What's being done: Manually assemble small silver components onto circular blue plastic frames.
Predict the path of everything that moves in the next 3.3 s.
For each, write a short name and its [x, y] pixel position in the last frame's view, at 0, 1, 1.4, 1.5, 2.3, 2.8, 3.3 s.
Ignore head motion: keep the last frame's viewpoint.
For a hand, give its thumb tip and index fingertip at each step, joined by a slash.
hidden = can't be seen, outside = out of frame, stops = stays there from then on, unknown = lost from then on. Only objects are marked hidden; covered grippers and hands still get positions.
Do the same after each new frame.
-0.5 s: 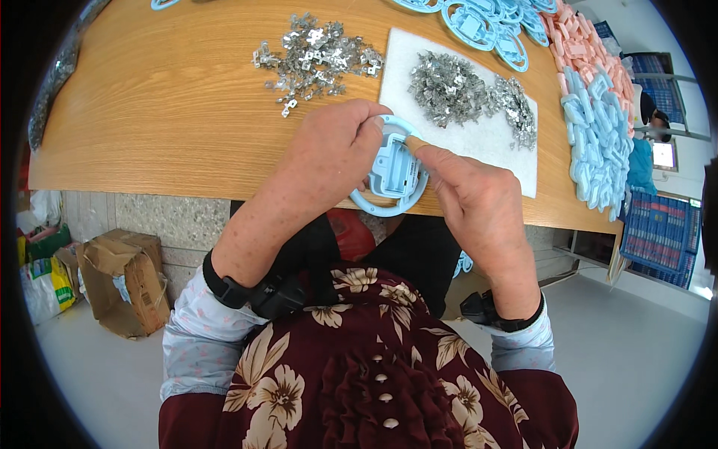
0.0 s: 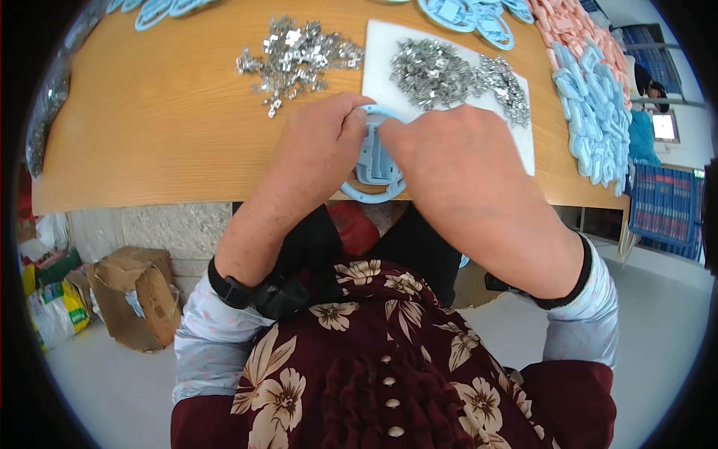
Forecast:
round light blue plastic frame: [376, 155] [379, 147] [375, 157] [377, 154] [348, 187] [346, 184] [346, 176]
thin metal hand tool: hidden [461, 121] [448, 131] [442, 127] [392, 95] [365, 78] [365, 77]
left hand: [359, 107]/[365, 109] [395, 136]/[413, 125] [402, 147]/[424, 139] [400, 139]/[420, 126] [342, 143]/[356, 140] [335, 138]/[353, 137] [328, 130]/[347, 125]
right hand: [420, 157]/[410, 147] [454, 134]/[440, 120] [415, 144]/[414, 125] [430, 144]/[430, 127] [378, 102]/[374, 92] [348, 87]/[354, 79] [354, 84]/[362, 75]

